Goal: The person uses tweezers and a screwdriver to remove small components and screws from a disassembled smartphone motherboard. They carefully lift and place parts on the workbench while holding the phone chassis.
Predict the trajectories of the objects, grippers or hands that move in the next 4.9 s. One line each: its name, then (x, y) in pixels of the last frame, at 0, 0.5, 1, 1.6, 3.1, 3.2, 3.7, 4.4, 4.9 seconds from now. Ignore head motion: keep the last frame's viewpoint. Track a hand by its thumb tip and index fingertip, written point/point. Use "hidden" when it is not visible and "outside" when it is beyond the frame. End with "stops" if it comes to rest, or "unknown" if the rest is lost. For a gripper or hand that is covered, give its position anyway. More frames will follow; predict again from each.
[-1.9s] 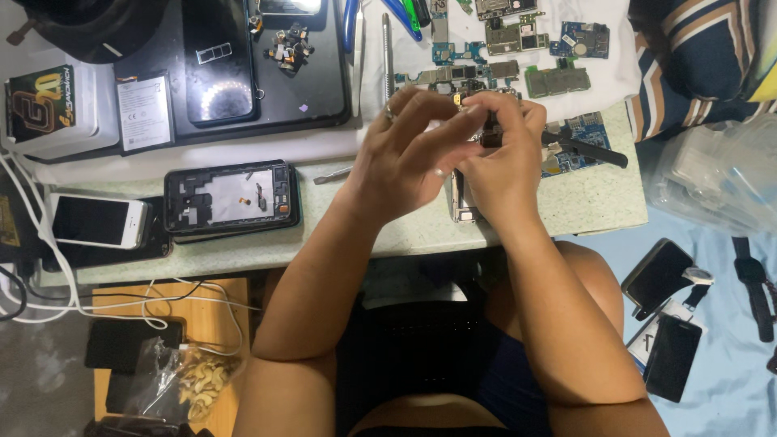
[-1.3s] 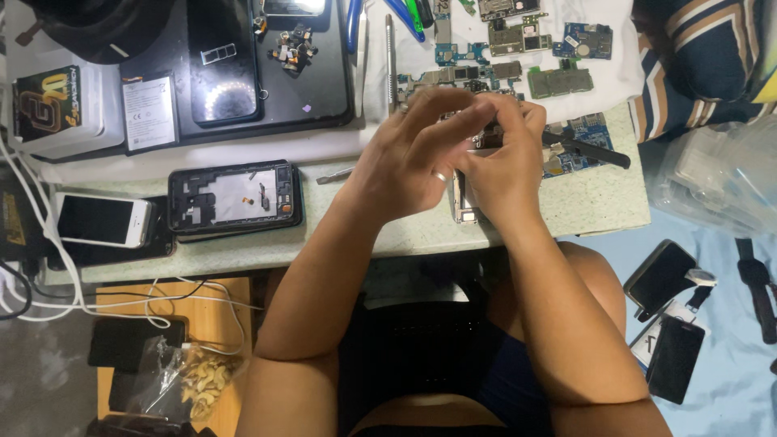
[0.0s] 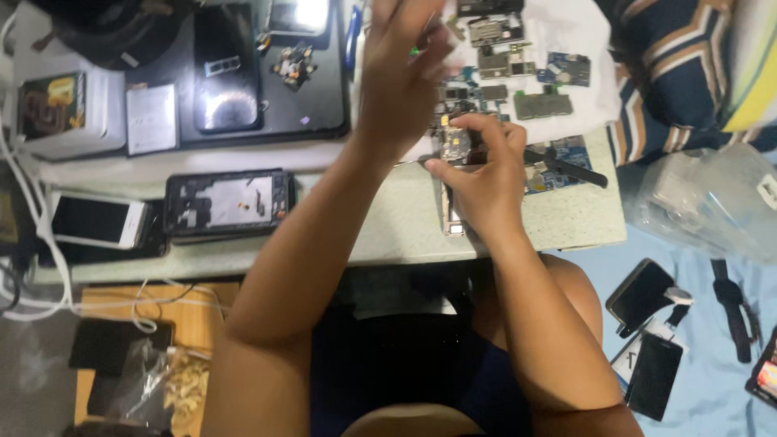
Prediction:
red-capped precision screwdriver: (432, 29) hidden hidden (378, 103) (391, 108) (395, 106) (393, 108) (401, 120) (400, 115)
smartphone chassis with silver battery bay: (454, 194) (443, 194) (451, 199) (451, 199) (458, 177) stops
dark motherboard with gold contacts: (458, 143) (446, 140) (453, 146) (449, 141) (469, 129) (465, 126) stops
right hand: (429, 168)/(457, 123) (425, 166)/(449, 124) (426, 175)/(455, 129) (425, 176)/(454, 130) (466, 164)/(516, 85) (464, 159)/(516, 85) (465, 160)/(508, 92) (463, 161)/(498, 99) (464, 160)/(505, 98)

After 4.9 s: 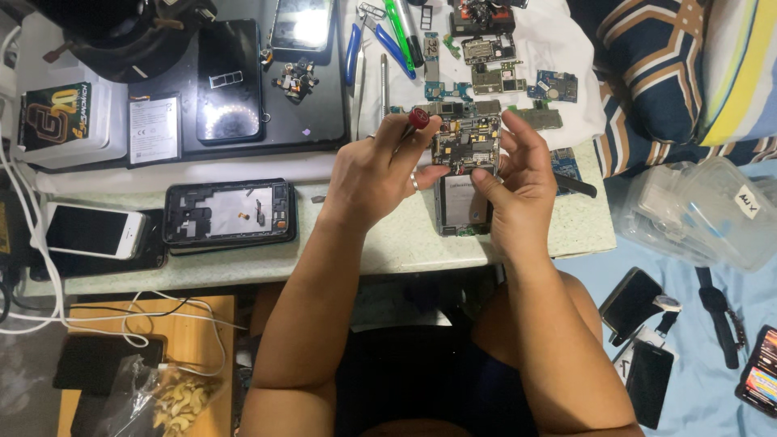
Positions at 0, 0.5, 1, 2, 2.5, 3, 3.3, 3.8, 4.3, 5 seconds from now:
red-capped precision screwdriver: (409, 129) (411, 131) (410, 130) (412, 130) (299, 78) (353, 102) (385, 116) (438, 140) (446, 145) (473, 140)
smartphone chassis with silver battery bay: (464, 189) (462, 190) (461, 190) (463, 190) (467, 192) (462, 198) (462, 198) (463, 197) (463, 199) (451, 215)
dark motherboard with gold contacts: (466, 143) (467, 143) (466, 141) (468, 141) (469, 143) (460, 151) (466, 152) (476, 155) (479, 158) hidden
left hand: (444, 176)/(433, 120) (446, 177)/(434, 121) (445, 176)/(436, 117) (444, 179)/(438, 119) (333, 103)/(334, 47) (433, 112)/(412, 59) (463, 122)/(467, 78) (459, 153)/(470, 128) (463, 154)/(478, 136) (478, 150)/(501, 133)
right hand: (468, 172)/(507, 116) (467, 171)/(507, 114) (467, 171)/(505, 114) (469, 172)/(501, 115) (472, 175)/(500, 115) (466, 173)/(489, 118) (467, 174)/(489, 125) (468, 175)/(495, 128) (467, 175)/(493, 126) (458, 174)/(478, 136)

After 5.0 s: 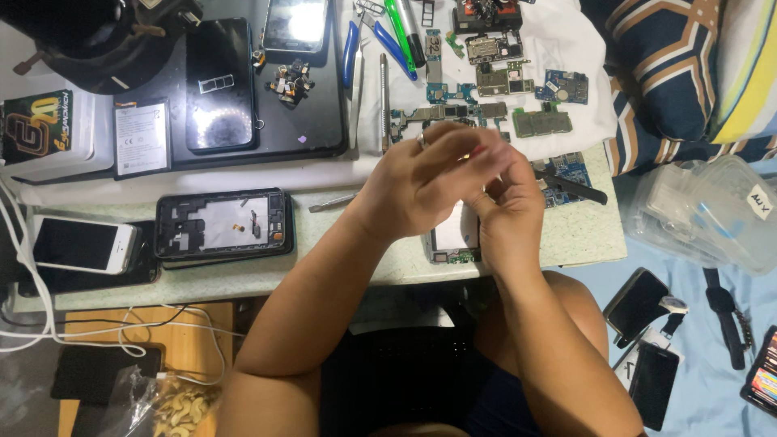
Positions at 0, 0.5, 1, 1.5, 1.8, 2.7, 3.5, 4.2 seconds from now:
red-capped precision screwdriver: (477, 152) (492, 130) hidden hidden hidden hidden hidden hidden
left hand: (482, 160)/(509, 148) (496, 155)/(522, 128) (472, 145)/(501, 114) (476, 146)/(488, 110) (466, 150)/(486, 116) (469, 141)/(491, 108) (473, 148)/(484, 110) (471, 143)/(456, 87)
right hand: (460, 180)/(482, 139) (453, 192)/(464, 156) (447, 195)/(462, 150) stops

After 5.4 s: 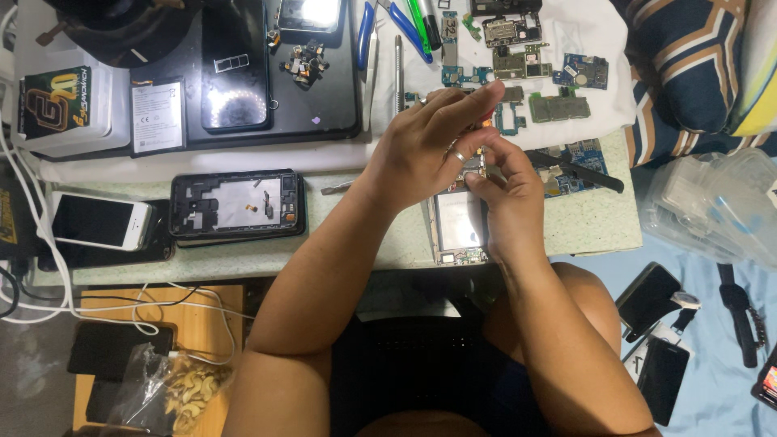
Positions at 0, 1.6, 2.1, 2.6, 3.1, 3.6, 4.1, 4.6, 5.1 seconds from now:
red-capped precision screwdriver: hidden hidden hidden hidden (408, 106) (414, 112) (414, 111) (407, 94) (401, 89)
smartphone chassis with silver battery bay: (459, 212) (460, 208) (458, 205) (464, 196) (466, 190) (464, 189) (459, 192) stops
dark motherboard with gold contacts: (467, 168) (457, 158) (461, 159) (460, 152) (472, 140) (470, 138) (471, 137) (461, 138) (457, 140)
left hand: (494, 137)/(498, 80) outside unknown
right hand: (471, 179)/(482, 137) (472, 172)/(486, 130) (466, 173)/(479, 132) (473, 172)/(491, 120) (481, 171)/(508, 118) (479, 167)/(508, 117) (477, 166)/(507, 118) (473, 164)/(494, 128) (474, 163)/(482, 127)

